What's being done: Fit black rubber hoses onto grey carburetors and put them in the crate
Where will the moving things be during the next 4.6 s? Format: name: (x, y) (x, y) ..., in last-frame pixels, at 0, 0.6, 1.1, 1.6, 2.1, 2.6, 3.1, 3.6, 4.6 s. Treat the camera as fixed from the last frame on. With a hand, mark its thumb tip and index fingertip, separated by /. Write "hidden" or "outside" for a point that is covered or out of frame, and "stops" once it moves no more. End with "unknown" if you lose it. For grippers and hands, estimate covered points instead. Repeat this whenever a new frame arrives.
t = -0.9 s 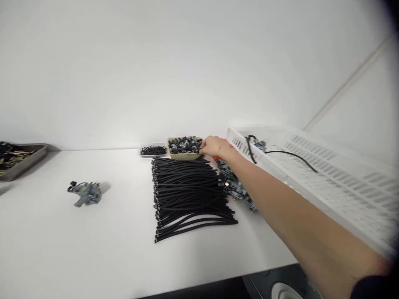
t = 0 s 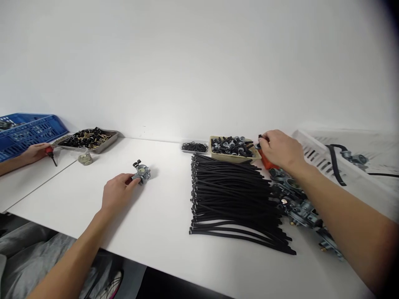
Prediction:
grey carburetor: (143, 173) (197, 240) (253, 282) (259, 277) (256, 280) (250, 273) (244, 268) (243, 264) (241, 263)
metal cap with black rubber hose: (260, 141) (252, 201) (279, 246) (280, 261) (267, 259) (258, 258) (254, 263) (254, 262) (250, 257)
left hand: (138, 178)/(137, 180) (189, 240)/(168, 236) (239, 275)/(221, 269) (244, 266)/(232, 259) (252, 264)/(247, 257) (250, 270)/(247, 252) (250, 273)/(239, 248) (253, 272)/(236, 241) (250, 272)/(234, 237)
right hand: (261, 138)/(260, 143) (258, 191)/(256, 200) (283, 243)/(275, 236) (274, 266)/(264, 252) (266, 267)/(254, 251) (259, 265)/(248, 257) (254, 267)/(244, 259) (254, 264)/(247, 248) (247, 263)/(247, 258)

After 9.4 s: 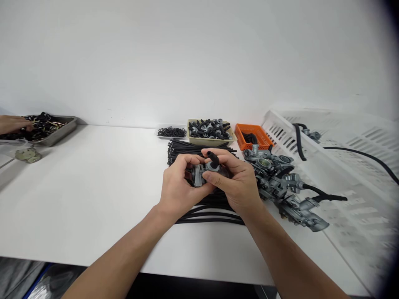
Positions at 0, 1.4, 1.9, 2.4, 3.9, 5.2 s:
grey carburetor: (204, 174) (201, 174) (199, 177) (200, 181) (275, 145) (285, 146)
metal cap with black rubber hose: (213, 161) (190, 163) (190, 165) (192, 168) (269, 136) hidden
left hand: (214, 180)/(199, 166) (201, 169)/(203, 161) (197, 173)/(202, 166) (202, 177)/(204, 170) (177, 147)/(180, 142) (191, 158)/(193, 162)
right hand: (201, 172)/(205, 163) (204, 166)/(196, 165) (204, 166)/(193, 169) (206, 169)/(190, 176) (282, 129)/(261, 135) (274, 142)/(278, 149)

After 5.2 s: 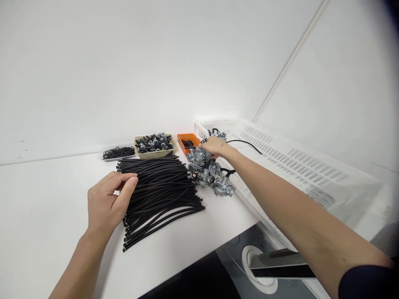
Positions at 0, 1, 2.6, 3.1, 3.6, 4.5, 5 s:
grey carburetor: (206, 148) (209, 145) (260, 167) stops
grey carburetor with black hose: (223, 187) (223, 187) (223, 187) (223, 187) (226, 187) (317, 180) (289, 185)
right hand: (199, 147)/(204, 151) (202, 147)/(204, 148) (251, 167)/(256, 167) (256, 162)/(257, 155) (222, 197)/(230, 178) (288, 193)/(285, 170) (280, 193)/(296, 187)

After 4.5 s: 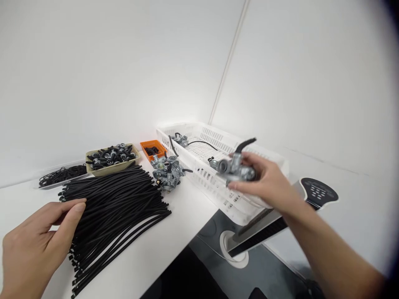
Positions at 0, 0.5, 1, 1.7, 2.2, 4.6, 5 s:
grey carburetor with black hose: (237, 169) (233, 175) stops
grey carburetor with black hose: (171, 177) (171, 177) (171, 177) (168, 179) (167, 180) (232, 172) (232, 172)
right hand: (222, 184)/(222, 165) (229, 183)/(238, 175) unknown

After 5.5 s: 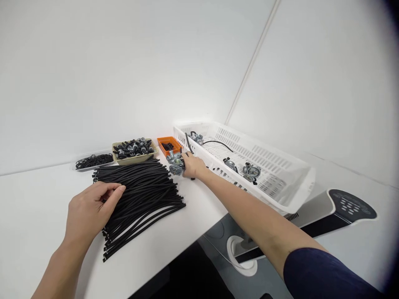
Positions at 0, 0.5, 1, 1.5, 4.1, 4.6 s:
grey carburetor with black hose: (187, 168) (188, 171) (190, 173) (191, 173) (274, 176) (274, 174)
right hand: (185, 175)/(182, 158) (182, 174)/(186, 158) (182, 178)/(187, 161) (184, 178)/(187, 163) (261, 171)/(263, 169) (263, 163)/(267, 160)

